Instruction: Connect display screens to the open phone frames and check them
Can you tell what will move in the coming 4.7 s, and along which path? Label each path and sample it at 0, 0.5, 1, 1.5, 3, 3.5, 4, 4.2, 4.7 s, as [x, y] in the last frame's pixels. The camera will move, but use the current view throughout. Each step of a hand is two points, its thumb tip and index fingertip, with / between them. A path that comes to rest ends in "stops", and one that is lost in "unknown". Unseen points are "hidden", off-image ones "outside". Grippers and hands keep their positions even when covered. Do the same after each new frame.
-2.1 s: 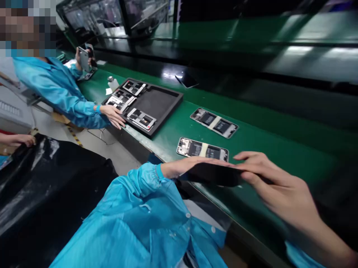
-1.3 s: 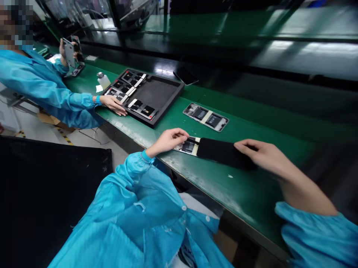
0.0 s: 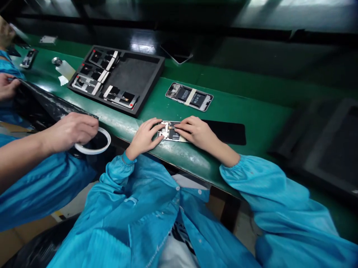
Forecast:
black phone display screen: [223, 132] [223, 132] [223, 132] [211, 131] [219, 134] stops
open phone frame with taped battery: [177, 132] [177, 132] [177, 132] [183, 133] [193, 131] stops
left hand: [163, 136]/[165, 126] [163, 136]/[169, 129] [167, 137]/[170, 128] [173, 141]/[178, 119] [177, 143]/[179, 121] [173, 140]/[181, 121] [174, 140]/[182, 121] [174, 141]/[181, 118] [173, 141]/[179, 117]
right hand: [176, 130]/[172, 128] [175, 131]/[173, 128] [175, 130]/[172, 128] [197, 141]/[199, 116] [225, 150]/[255, 126] [223, 150]/[269, 122] [223, 151]/[261, 123] [224, 151]/[259, 123] [226, 150]/[251, 124]

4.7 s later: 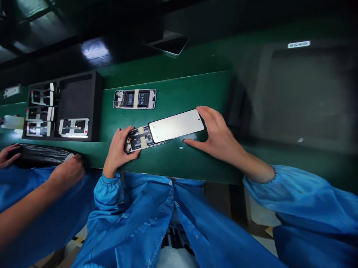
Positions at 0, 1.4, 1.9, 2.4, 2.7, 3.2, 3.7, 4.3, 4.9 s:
black phone display screen: [176, 126] [173, 130] [166, 134] [157, 144] [140, 145] [75, 124] [69, 130] [53, 141] [53, 141]
black phone display screen: hidden hidden hidden hidden hidden hidden hidden outside [149, 195]
open phone frame with taped battery: [142, 138] [142, 139] [136, 144] stops
left hand: [139, 149]/[131, 127] [139, 148]/[141, 131] [135, 138]/[133, 137] [131, 143]/[130, 141] [130, 150]/[136, 135] [64, 116]/[61, 113] [63, 127]/[63, 124] [101, 133]/[94, 125] [131, 143]/[148, 130]
right hand: [185, 139]/[193, 107] [183, 138]/[190, 108] [172, 139]/[168, 121] [165, 141]/[163, 126] [154, 142]/[157, 128] [135, 127]/[138, 123] outside outside [183, 178]/[173, 160]

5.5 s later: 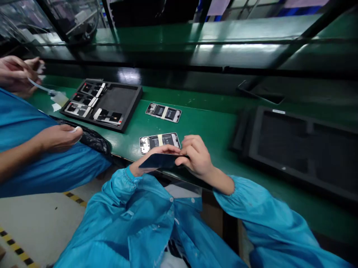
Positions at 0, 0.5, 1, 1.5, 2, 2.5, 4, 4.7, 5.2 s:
black phone display screen: [161, 161] [164, 164] [180, 141] [185, 141] [187, 141] [187, 141] [187, 141] [180, 140] [179, 143]
left hand: [176, 156]/[173, 151] [182, 160]/[182, 160] [150, 138]/[150, 140] [149, 138]/[149, 141] [144, 145]/[146, 141] [145, 148]/[149, 143] [147, 150]/[150, 143] [155, 154]/[158, 135] [164, 158]/[163, 132]
right hand: [174, 163]/[178, 157] [175, 165]/[181, 158] [180, 132]/[191, 139] [158, 142]/[156, 133] [156, 145]/[152, 143] [156, 144]/[153, 143] [155, 144]/[153, 143] [182, 152]/[177, 131] [182, 155]/[176, 133]

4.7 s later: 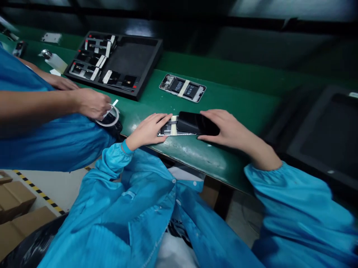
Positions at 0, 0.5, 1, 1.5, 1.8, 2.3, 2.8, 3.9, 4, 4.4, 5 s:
black phone display screen: [199, 124] [197, 128] [204, 127] [210, 126] [212, 126] [205, 128] stops
left hand: [166, 137]/[171, 116] [175, 142]/[178, 112] [179, 137]/[187, 113] [179, 137]/[184, 114] [179, 138]/[182, 115] [179, 139]/[182, 116] [164, 135]/[173, 113] [165, 134]/[177, 117] stops
right hand: [198, 138]/[196, 112] [197, 142]/[194, 115] [220, 131]/[216, 106] [240, 127]/[237, 101] [245, 127]/[235, 104] [224, 129]/[222, 108] [213, 132]/[213, 111] [203, 145]/[203, 117] stops

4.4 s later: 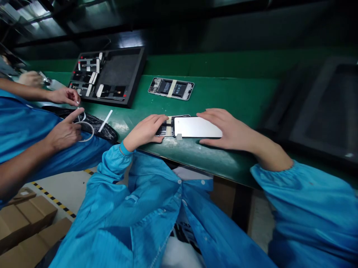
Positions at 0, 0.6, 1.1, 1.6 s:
left hand: [160, 136]/[169, 119] [160, 136]/[168, 121] [162, 137]/[166, 124] [158, 133]/[160, 127]

